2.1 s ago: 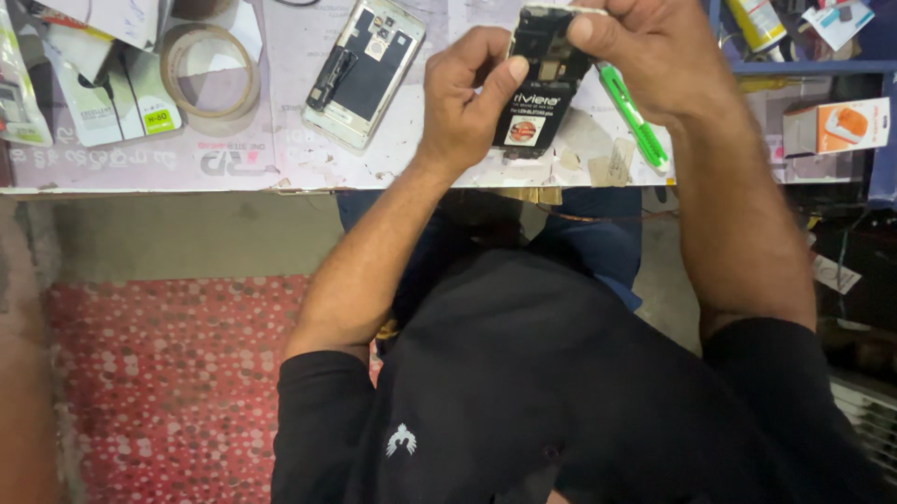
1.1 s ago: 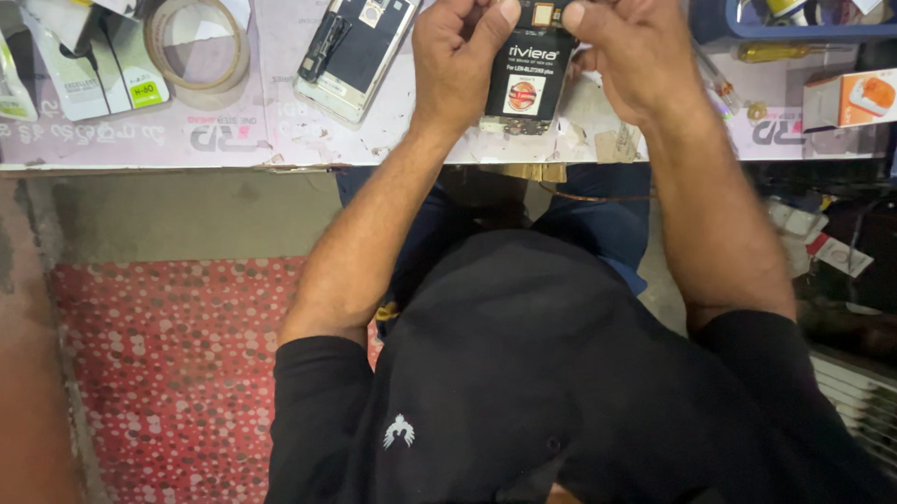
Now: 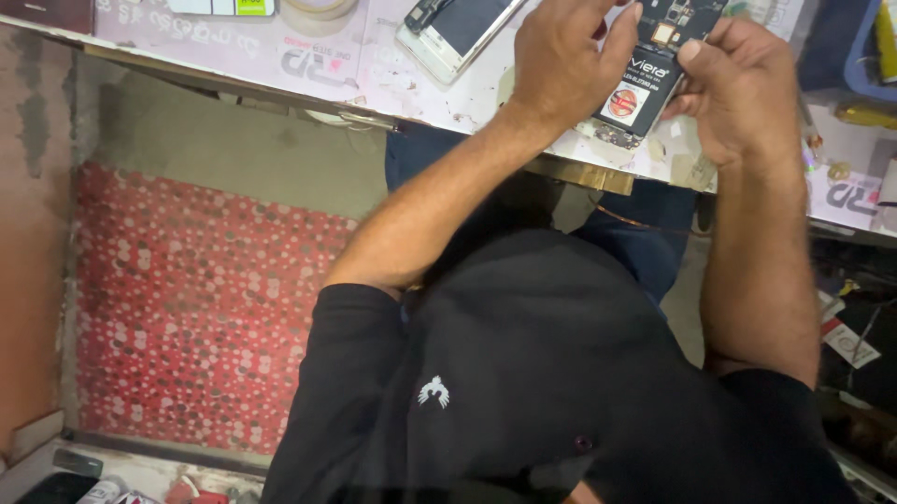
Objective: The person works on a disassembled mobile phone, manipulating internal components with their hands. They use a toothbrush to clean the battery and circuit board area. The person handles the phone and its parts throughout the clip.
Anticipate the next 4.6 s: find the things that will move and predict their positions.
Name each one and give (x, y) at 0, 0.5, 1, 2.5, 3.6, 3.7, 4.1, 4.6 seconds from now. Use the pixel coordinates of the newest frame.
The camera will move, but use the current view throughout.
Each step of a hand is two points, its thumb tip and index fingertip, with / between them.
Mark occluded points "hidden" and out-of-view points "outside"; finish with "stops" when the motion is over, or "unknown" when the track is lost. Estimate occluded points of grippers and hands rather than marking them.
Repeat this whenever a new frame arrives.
opened phone with black battery: (649, 67) (633, 79) (639, 72) stops
green and purple toothbrush: (795, 132) (795, 132) (773, 95) outside outside outside outside outside
left hand: (633, 12)/outside (461, 14)/(447, 10) (419, 17)/outside outside outside outside outside outside
right hand: (687, 46)/(678, 51) (667, 75)/(711, 17) (794, 118)/(793, 115) outside (764, 7)/outside (762, 4)/outside outside outside

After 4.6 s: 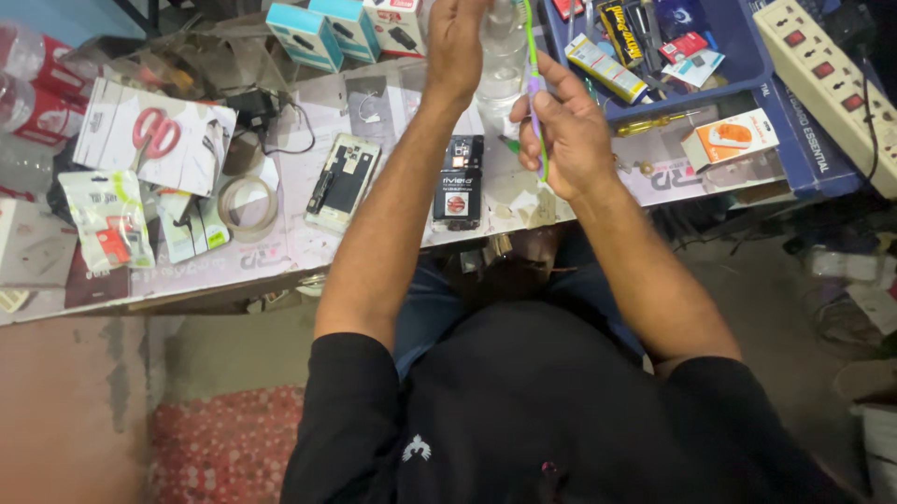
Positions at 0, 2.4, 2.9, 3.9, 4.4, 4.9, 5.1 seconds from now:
green and purple toothbrush: (534, 81) (484, 176) (501, 174) (492, 196) (502, 194) (496, 193) (500, 183)
small black phone component: (321, 189) hidden (426, 172) (443, 184) (445, 182) (449, 178) (444, 186)
right hand: (541, 92)/(533, 54) (488, 186)/(476, 160) (510, 187)/(492, 167) (520, 199)/(487, 192) (525, 202)/(496, 193) (527, 194)/(492, 184) (528, 188)/(495, 176)

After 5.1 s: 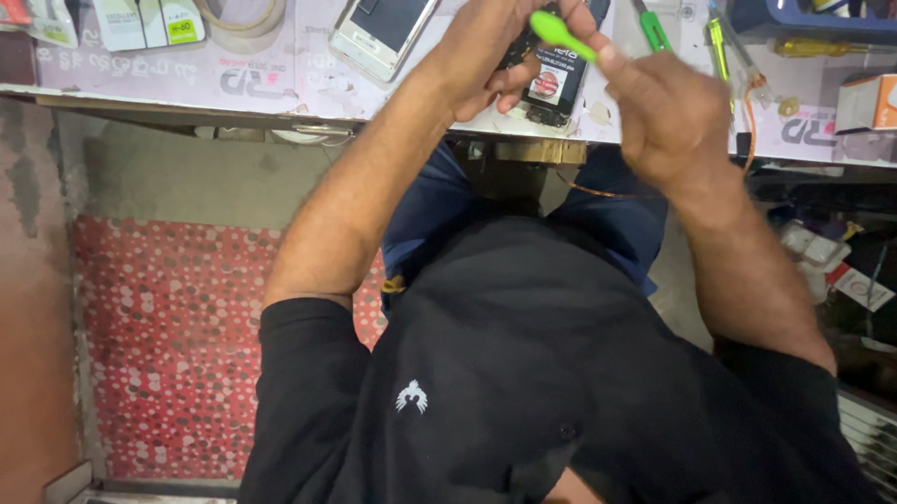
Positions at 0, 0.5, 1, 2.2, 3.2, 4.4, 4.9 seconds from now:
green and purple toothbrush: (603, 62) (605, 64) (608, 60) (591, 61) (606, 25) (652, 30) (584, 51)
small black phone component: (524, 39) (522, 44) (524, 41) (533, 20) (521, 8) (523, 26) outside
left hand: outside/(580, 39) outside/(580, 37) outside/(585, 24) outside/(580, 23) outside/(566, 10) outside/(573, 19) outside
right hand: (630, 79)/(609, 48) (623, 84)/(608, 61) (630, 87)/(603, 66) (618, 79)/(599, 56) (618, 65)/(598, 28) (652, 60)/(638, 39) (591, 83)/(582, 53)

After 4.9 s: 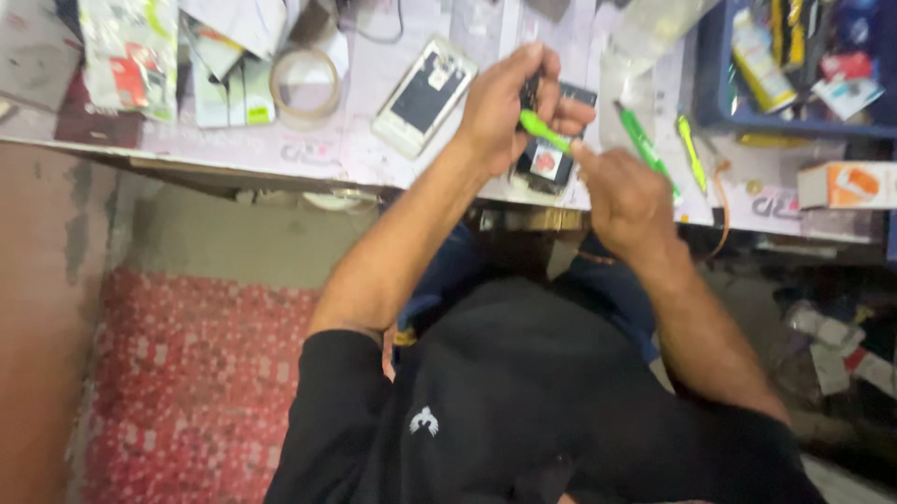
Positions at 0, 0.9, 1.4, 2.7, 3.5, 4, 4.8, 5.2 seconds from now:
green and purple toothbrush: (575, 148) (573, 141) (573, 145) (575, 137) (600, 156) (598, 152) (567, 111) (574, 94)
small black phone component: (530, 95) (524, 89) (526, 91) (520, 94) (528, 109) (531, 115) (527, 116) (519, 108)
left hand: (529, 44)/(555, 72) (523, 33)/(552, 60) (525, 34)/(555, 62) (521, 39)/(551, 65) (533, 51)/(573, 90) (540, 64)/(582, 91) (527, 73)/(538, 92) (515, 65)/(530, 86)
right hand: (582, 173)/(572, 150) (580, 165)/(572, 140) (583, 164)/(576, 138) (585, 161)/(571, 138) (608, 173)/(602, 150) (604, 170)/(602, 147) (540, 121)/(541, 111) (533, 109)/(527, 100)

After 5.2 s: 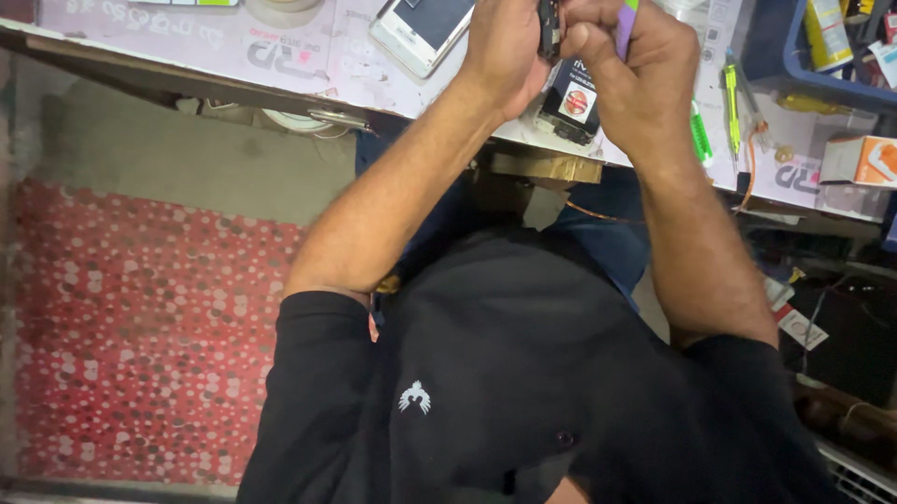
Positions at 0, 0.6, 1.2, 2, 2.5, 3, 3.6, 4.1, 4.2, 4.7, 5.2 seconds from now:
green and purple toothbrush: (626, 17) (544, 28) outside (651, 9) (693, 20) (647, 77) (645, 73) (635, 68) (635, 62) (637, 63) (621, 56)
small black phone component: (548, 28) (535, 45) (525, 15) (502, 4) outside (472, 14) (472, 21) (475, 22) (474, 23) (471, 24) (469, 30)
left hand: outside/(562, 1) outside outside unknown
right hand: (572, 31)/(567, 17) (551, 37)/(551, 25) (542, 9)/(546, 8) unknown

